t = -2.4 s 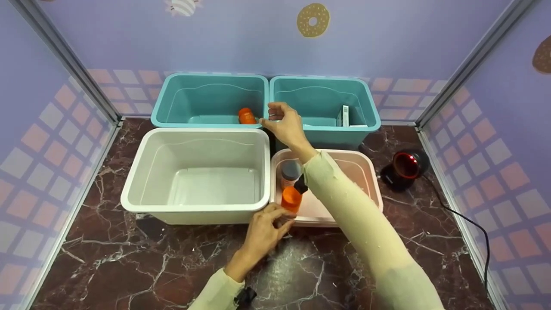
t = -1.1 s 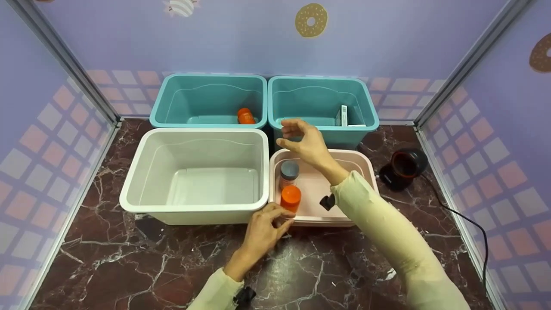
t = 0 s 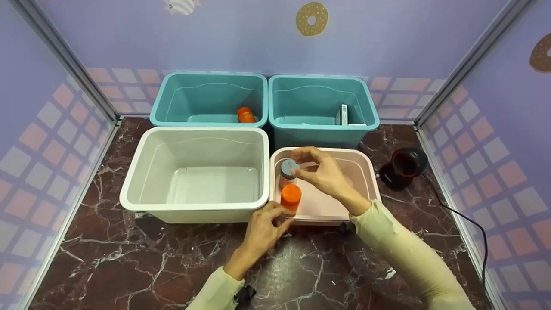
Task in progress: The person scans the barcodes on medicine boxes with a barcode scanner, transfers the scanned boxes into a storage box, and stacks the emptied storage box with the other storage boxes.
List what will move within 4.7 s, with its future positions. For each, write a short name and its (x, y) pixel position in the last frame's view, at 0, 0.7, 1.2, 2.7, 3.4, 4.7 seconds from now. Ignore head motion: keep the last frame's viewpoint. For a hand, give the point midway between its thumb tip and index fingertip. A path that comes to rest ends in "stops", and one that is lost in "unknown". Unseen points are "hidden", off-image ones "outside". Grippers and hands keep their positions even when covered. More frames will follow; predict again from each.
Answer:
orange bottle with orange cap: (290, 198) (290, 198) (290, 198) (290, 197) (299, 189) (341, 162)
right hand: (289, 160) (297, 176) (296, 185) (289, 192) (300, 182) (343, 154)

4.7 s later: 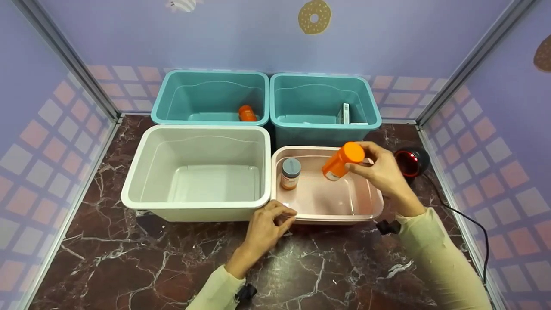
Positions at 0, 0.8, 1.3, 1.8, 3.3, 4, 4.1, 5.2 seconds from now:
orange bottle with orange cap: (343, 161) (377, 149) (388, 150) (396, 153) (400, 161) (404, 169) (405, 171) (411, 173)
right hand: (345, 153) (380, 140) (390, 141) (399, 143) (404, 151) (410, 160) (411, 161) (419, 165)

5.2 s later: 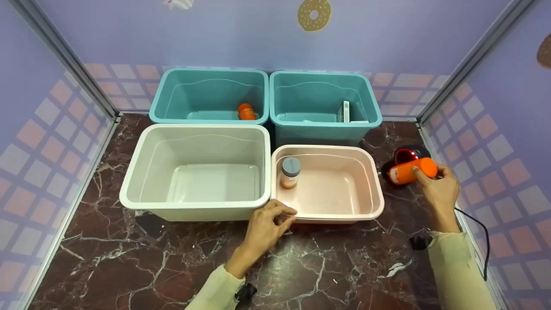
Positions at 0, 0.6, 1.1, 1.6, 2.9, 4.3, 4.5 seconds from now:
orange bottle with orange cap: (412, 171) (407, 173) (408, 171) (412, 170) (407, 158) (378, 140) (374, 138)
right hand: (420, 164) (414, 166) (414, 165) (420, 164) (414, 152) (384, 132) (380, 130)

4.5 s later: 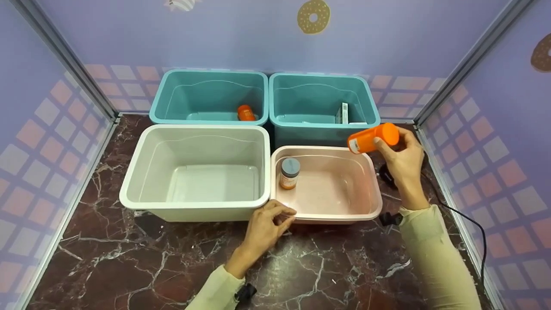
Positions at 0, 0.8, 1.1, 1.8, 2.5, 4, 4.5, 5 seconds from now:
orange bottle with orange cap: (373, 139) (348, 128) (339, 125) (318, 119) (300, 110) (268, 102) (263, 101) (260, 104)
right hand: (378, 131) (353, 120) (343, 117) (321, 111) (302, 102) (269, 95) (264, 92) (258, 96)

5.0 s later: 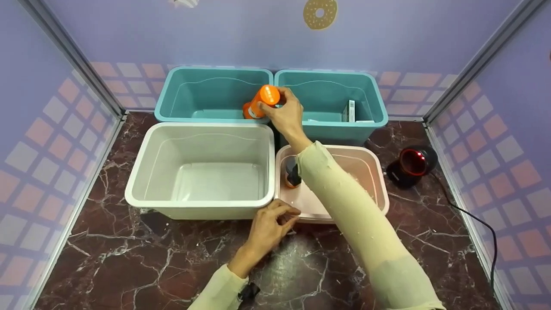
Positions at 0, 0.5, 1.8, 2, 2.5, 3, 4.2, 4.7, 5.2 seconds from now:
right hand: (263, 94) (259, 98) (259, 105) (262, 107) (271, 113) (278, 122) (290, 147) (294, 158) (297, 163)

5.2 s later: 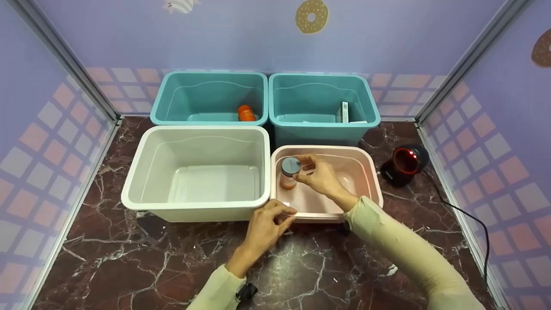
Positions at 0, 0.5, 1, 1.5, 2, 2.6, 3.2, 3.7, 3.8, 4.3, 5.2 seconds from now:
white and orange bottle with gray cap: (289, 172) (289, 172) (289, 172) (289, 172) (289, 172) (289, 172) (289, 172) (289, 172) (290, 172) (294, 170) (317, 148)
right hand: (293, 164) (291, 163) (290, 164) (292, 168) (299, 160) (298, 156) (289, 163) (284, 167) (285, 167) (292, 163) (318, 140)

